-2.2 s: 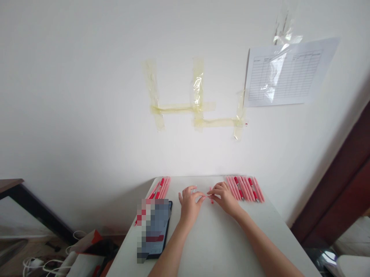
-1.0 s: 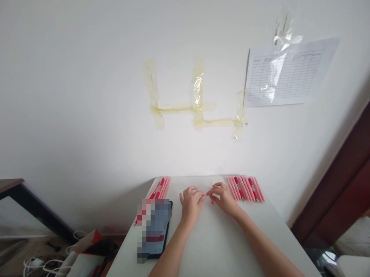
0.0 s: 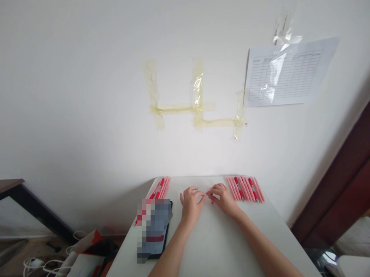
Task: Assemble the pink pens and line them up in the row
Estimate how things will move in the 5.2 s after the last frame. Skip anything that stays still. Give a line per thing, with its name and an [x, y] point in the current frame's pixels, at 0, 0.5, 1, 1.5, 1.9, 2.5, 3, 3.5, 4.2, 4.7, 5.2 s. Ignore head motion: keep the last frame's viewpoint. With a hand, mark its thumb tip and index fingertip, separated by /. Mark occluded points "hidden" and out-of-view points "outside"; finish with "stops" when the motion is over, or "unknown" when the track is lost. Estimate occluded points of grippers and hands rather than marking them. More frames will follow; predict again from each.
pink pen barrel: [212, 200] [212, 199] [211, 198] [212, 192] [210, 195] [211, 191] [216, 187] [217, 186] [215, 190] [215, 186] [216, 186]
left hand: [204, 198]/[205, 197] [200, 197]/[201, 196] [199, 197]/[200, 196] [200, 197]/[202, 196] [201, 197]/[203, 196] [199, 197]/[200, 190] [194, 198]/[195, 191] [191, 196]/[190, 195] [191, 196]/[192, 196] [193, 194]/[194, 193] [193, 194]/[195, 194]
right hand: [209, 196]/[205, 194] [217, 196]/[208, 195] [214, 196]/[211, 197] [214, 193]/[212, 192] [212, 195]/[210, 194] [212, 192]/[210, 191] [216, 185]/[214, 186] [216, 184]/[215, 184] [214, 190]/[214, 189] [215, 188]/[214, 187] [216, 187]/[215, 186]

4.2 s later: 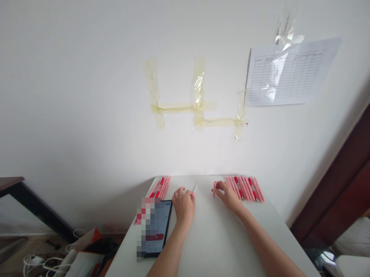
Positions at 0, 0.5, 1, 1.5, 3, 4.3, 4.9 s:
pink pen barrel: [215, 189] [216, 186] [216, 186] [215, 186] [208, 191] [208, 193] [217, 184]
white pen refill with pink tip: [195, 189] [198, 189] [199, 189] [203, 189] [202, 193] [201, 194] [198, 191]
left hand: [191, 195]/[192, 195] [193, 193]/[194, 193] [194, 194]/[195, 193] [195, 194]/[197, 191] [200, 193]/[201, 194] [199, 194]/[200, 195] [193, 194]/[194, 195]

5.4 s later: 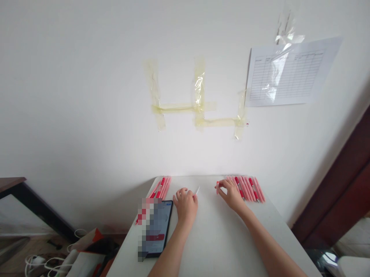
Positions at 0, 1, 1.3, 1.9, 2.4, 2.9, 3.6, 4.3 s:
pink pen barrel: [218, 187] [219, 186] [220, 186] [215, 185] [215, 188] [209, 192] stops
left hand: [194, 196]/[193, 197] [194, 196]/[194, 197] [194, 196]/[194, 197] [197, 195]/[198, 195] [197, 194]/[198, 193] [199, 196]/[200, 194] stops
right hand: [218, 188]/[218, 189] [221, 187]/[219, 186] [220, 188]/[219, 188] [218, 189]/[214, 185] [218, 190]/[214, 188] [215, 194]/[209, 191] [213, 193]/[206, 191] [214, 195]/[211, 194]

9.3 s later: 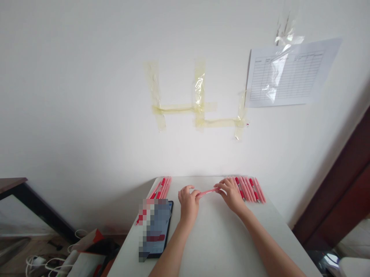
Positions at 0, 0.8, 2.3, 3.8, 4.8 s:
pink pen barrel: [208, 192] [208, 193] [225, 187] [227, 193] [245, 182]
left hand: [198, 195]/[201, 195] [198, 196]/[200, 197] [204, 204]/[203, 192] [206, 204]/[202, 193] unknown
right hand: [217, 189]/[214, 187] [216, 193]/[214, 191] [233, 175]/[229, 174] [236, 177]/[238, 183] [241, 175]/[242, 174]

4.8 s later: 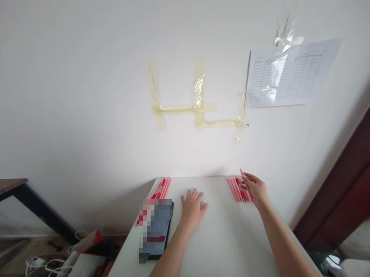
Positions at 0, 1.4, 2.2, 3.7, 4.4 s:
pink pen barrel: [246, 182] [238, 186] hidden hidden hidden
red pen: hidden hidden [142, 217] [153, 198] [178, 188]
right hand: [241, 176]/[242, 174] [234, 184]/[231, 181] [217, 196]/[212, 194] stops

